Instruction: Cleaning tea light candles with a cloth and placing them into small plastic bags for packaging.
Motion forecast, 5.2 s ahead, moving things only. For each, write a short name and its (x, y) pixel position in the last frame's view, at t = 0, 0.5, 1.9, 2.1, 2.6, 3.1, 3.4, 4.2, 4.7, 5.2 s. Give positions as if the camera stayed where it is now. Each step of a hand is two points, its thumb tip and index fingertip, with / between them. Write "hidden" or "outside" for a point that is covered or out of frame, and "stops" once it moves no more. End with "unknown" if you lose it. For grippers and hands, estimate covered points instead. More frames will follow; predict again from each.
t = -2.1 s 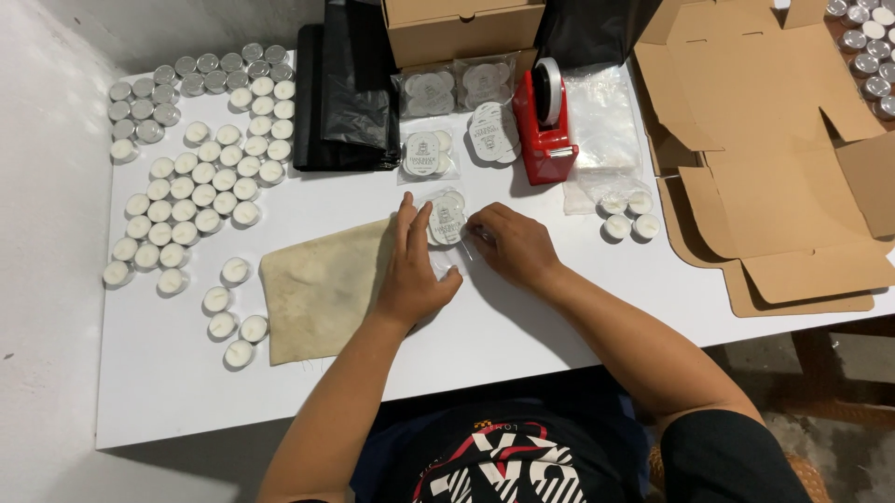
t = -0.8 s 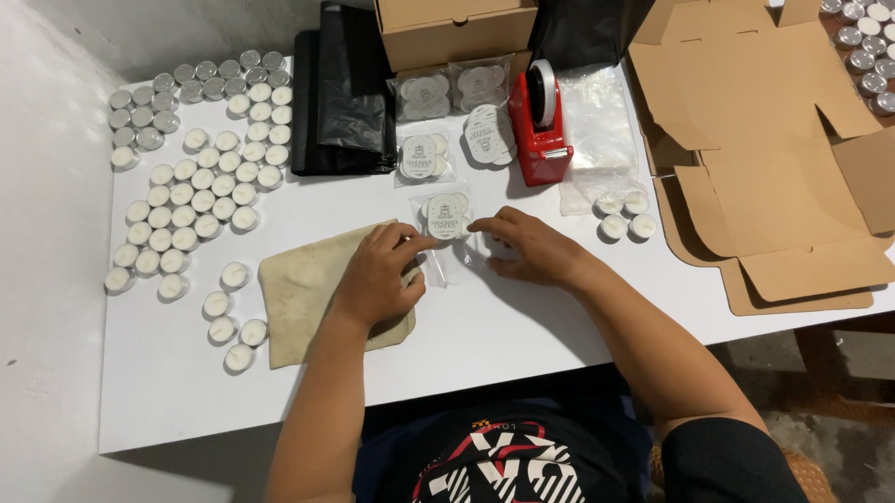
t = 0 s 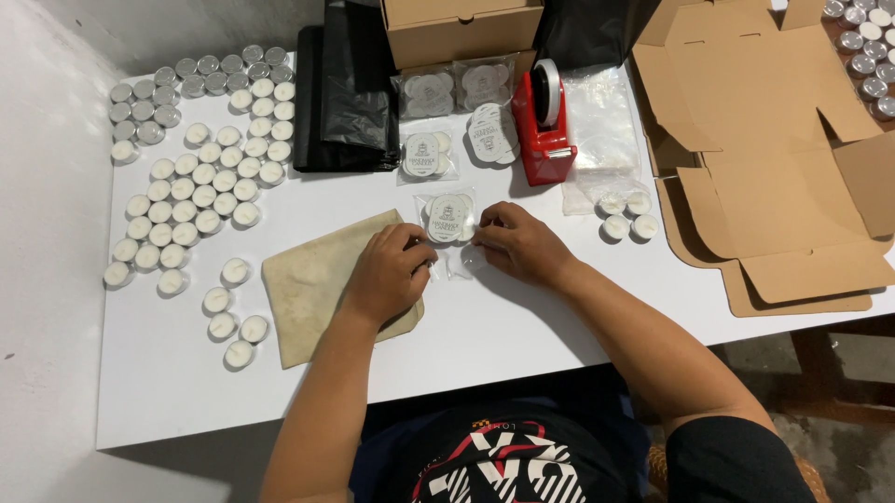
clear bag of tea lights with label: (449, 222) (449, 221) (461, 265) (462, 264) (468, 272) (471, 284) (473, 287) (475, 292) (476, 284) (477, 284)
left hand: (418, 262)/(429, 260) (431, 266)/(436, 261) (447, 245)/(437, 227) (442, 238)/(437, 234) (438, 251)/(443, 242) (452, 270)/(452, 264) (456, 279)/(456, 278) (474, 315)/(458, 300) (474, 306)/(470, 283) (475, 305)/(471, 282)
right hand: (487, 246)/(480, 240) (492, 251)/(477, 243) (480, 219)/(478, 222) (477, 223)/(475, 224) (484, 240)/(481, 229) (489, 256)/(486, 245) (493, 273)/(492, 266) (491, 286)/(491, 283) (489, 282)/(488, 279) (583, 150)/(581, 140)

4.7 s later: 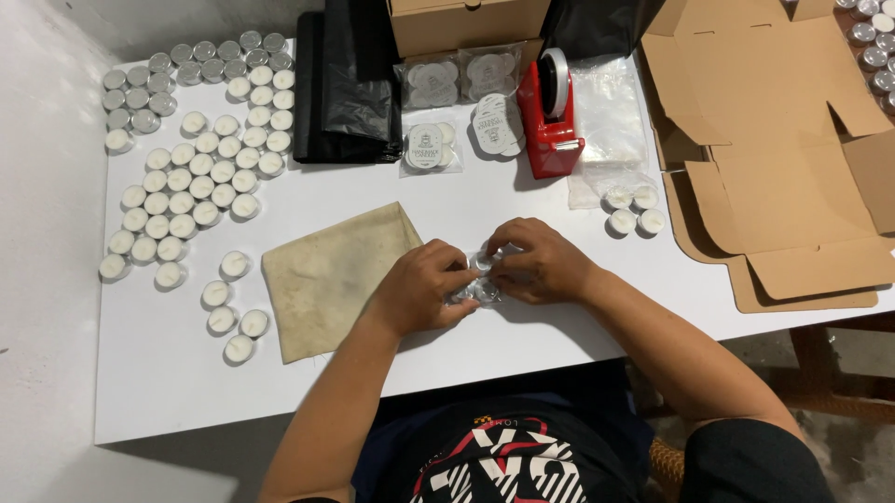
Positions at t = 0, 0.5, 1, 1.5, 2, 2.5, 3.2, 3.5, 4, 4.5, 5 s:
clear bag of tea lights with label: (480, 279) (480, 280) (479, 281) (479, 280) (478, 269) (472, 258) (475, 255) (489, 263) (483, 265) (437, 206) (437, 199)
left hand: (477, 302)/(474, 278) (478, 300)/(474, 277) (479, 301)/(475, 278) (479, 299)/(474, 278) (481, 293)/(472, 269) (474, 281)/(466, 264) (476, 279)/(465, 269) (489, 290)/(466, 273) (481, 290)/(458, 278) (450, 253)/(430, 240) (448, 253)/(436, 245)
right hand: (493, 277)/(492, 275) (590, 143)/(588, 133) (573, 123)/(569, 134) (572, 155)/(569, 164) (512, 210)/(513, 204) (485, 257)/(486, 241) (481, 253)/(492, 234) (503, 286)/(519, 239) (480, 263)/(492, 244) (451, 233)/(452, 214) (465, 237)/(457, 201)

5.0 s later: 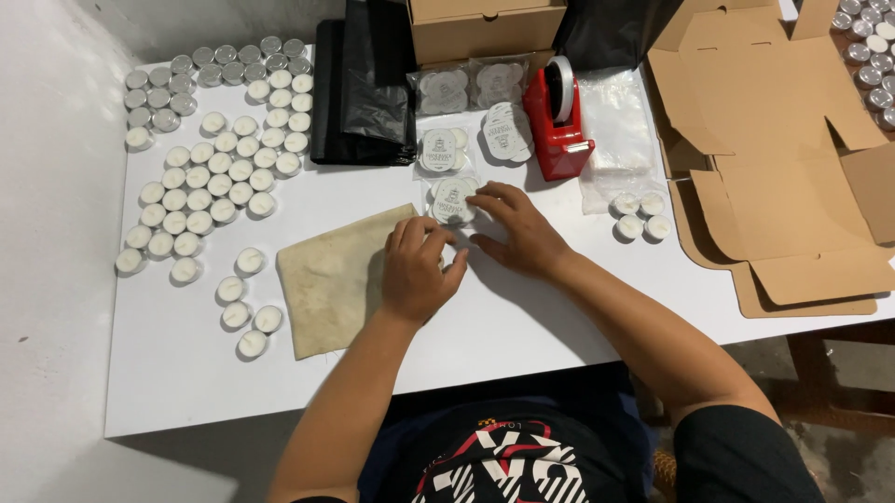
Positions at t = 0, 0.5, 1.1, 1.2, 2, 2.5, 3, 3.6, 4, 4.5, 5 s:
small clear plastic bag: hidden hidden (611, 174) (611, 174) (623, 173) (625, 173) (626, 171) (589, 185) (504, 239) stops
left hand: (462, 252)/(450, 244) (482, 270)/(473, 264) (482, 270)/(473, 264) (483, 270)/(474, 264) (482, 270)/(473, 264) (482, 272)/(472, 265) (482, 272)/(472, 265) (499, 275)/(478, 249) (512, 290)/(505, 272) (499, 283)/(507, 281) (510, 282)/(503, 281)
right hand: (478, 237)/(471, 202) (646, 206)/(646, 199) (634, 171)/(634, 159) (634, 163)/(637, 159) (649, 169)/(649, 163) (643, 171)/(649, 170) (663, 137)/(667, 136) (598, 226)/(595, 231) (515, 273)/(518, 280) (555, 266)/(553, 242) (619, 258)/(617, 245)

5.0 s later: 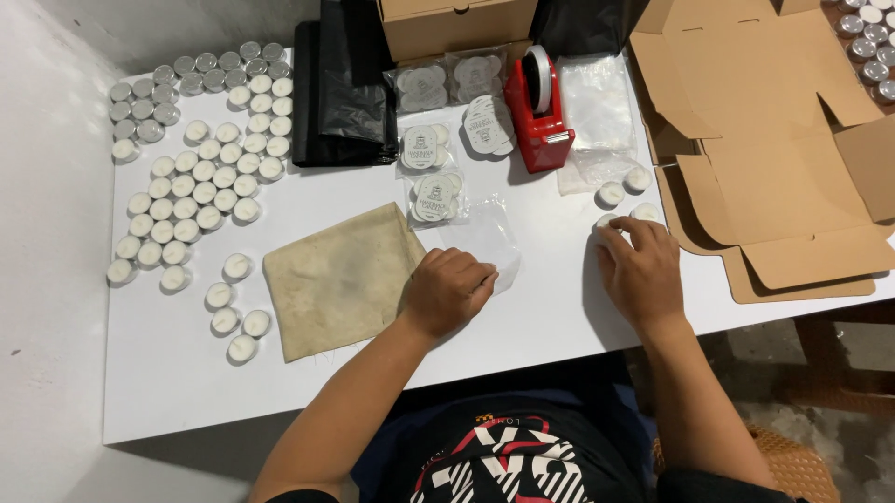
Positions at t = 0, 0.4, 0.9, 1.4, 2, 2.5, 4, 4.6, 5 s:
white tea light candle: (606, 226) (551, 263) (507, 278) (509, 277) (478, 228) stops
white tea light candle: (645, 214) (645, 214) (645, 214) (645, 214) (645, 214) (607, 240) (455, 234) stops
white tea light candle: (611, 193) (611, 193) (611, 193) (611, 193) (611, 193) (611, 193) (608, 192) (512, 287) (500, 282)
right hand: (605, 247)/(603, 233) (553, 276)/(554, 269) (511, 289)/(510, 285) (517, 291)/(519, 278) (535, 284)/(535, 259) (611, 246)/(606, 238) (611, 223)/(606, 193) (511, 299)/(518, 287) (503, 295)/(504, 283)

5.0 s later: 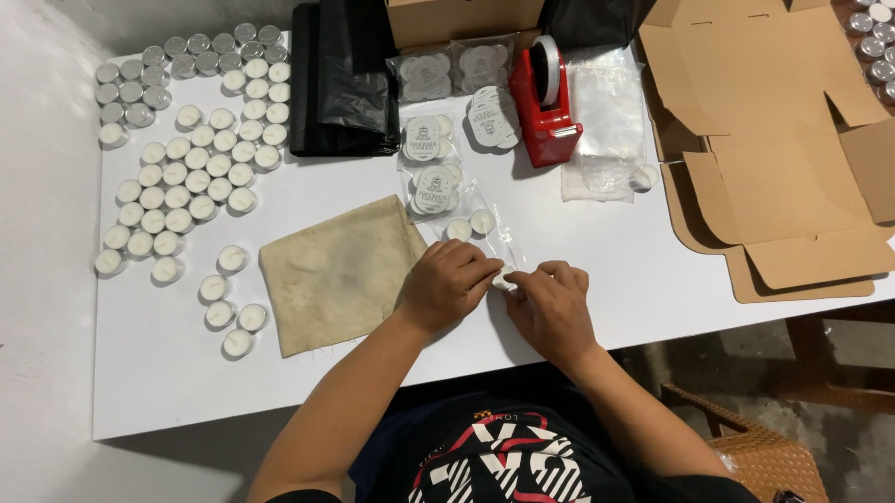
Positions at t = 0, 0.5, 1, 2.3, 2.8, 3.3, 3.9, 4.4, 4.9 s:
white tea light candle: (505, 279) (479, 238) (480, 239) (476, 241) (476, 232) (478, 232) (491, 238) stops
white tea light candle: (642, 177) (642, 177) (645, 180) (500, 276) hidden hidden hidden hidden (472, 251)
left hand: (495, 268)/(497, 266) (493, 269)/(495, 269) (493, 268)/(494, 268) (492, 272)/(501, 269) (494, 273)/(500, 268) (461, 268)/(462, 259) (469, 265)/(468, 269) (486, 277)/(481, 285) (486, 277)/(481, 283)
right hand: (507, 292)/(508, 280) (522, 287)/(521, 271) (650, 198)/(648, 182) (513, 285)/(512, 278) (519, 287)/(510, 280) (506, 292)/(498, 285) (500, 296)/(499, 297) (496, 169)/(494, 151) (502, 141)/(493, 129)

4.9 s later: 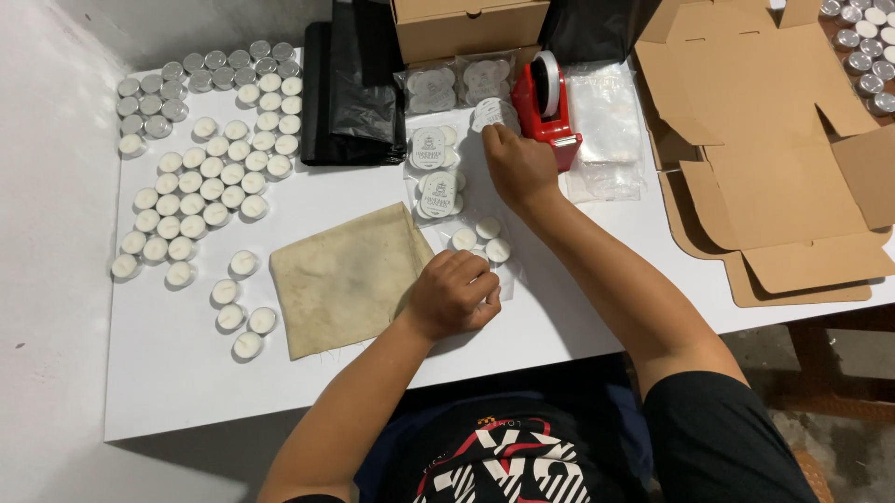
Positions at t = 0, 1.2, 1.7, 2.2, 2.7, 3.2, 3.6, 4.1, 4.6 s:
white printed paper label: (491, 123) (500, 284) (487, 267) (482, 257) (486, 258) (485, 251) (485, 250) (488, 243) (484, 237)
left hand: (491, 283)/(486, 289) (498, 286)/(496, 286) (502, 288)/(500, 288) (500, 288)/(500, 288) (492, 284)/(479, 270) (491, 277)/(473, 258) (494, 271)/(472, 247) (482, 269)/(478, 253) (475, 271)/(477, 258)
right hand: (506, 153)/(497, 142) (509, 280)/(524, 283) (508, 298)/(518, 278) (500, 292)/(517, 268) (508, 280)/(508, 267) (515, 278)/(511, 274) (513, 278)/(511, 277) (513, 284)/(507, 239) (515, 288)/(506, 241)

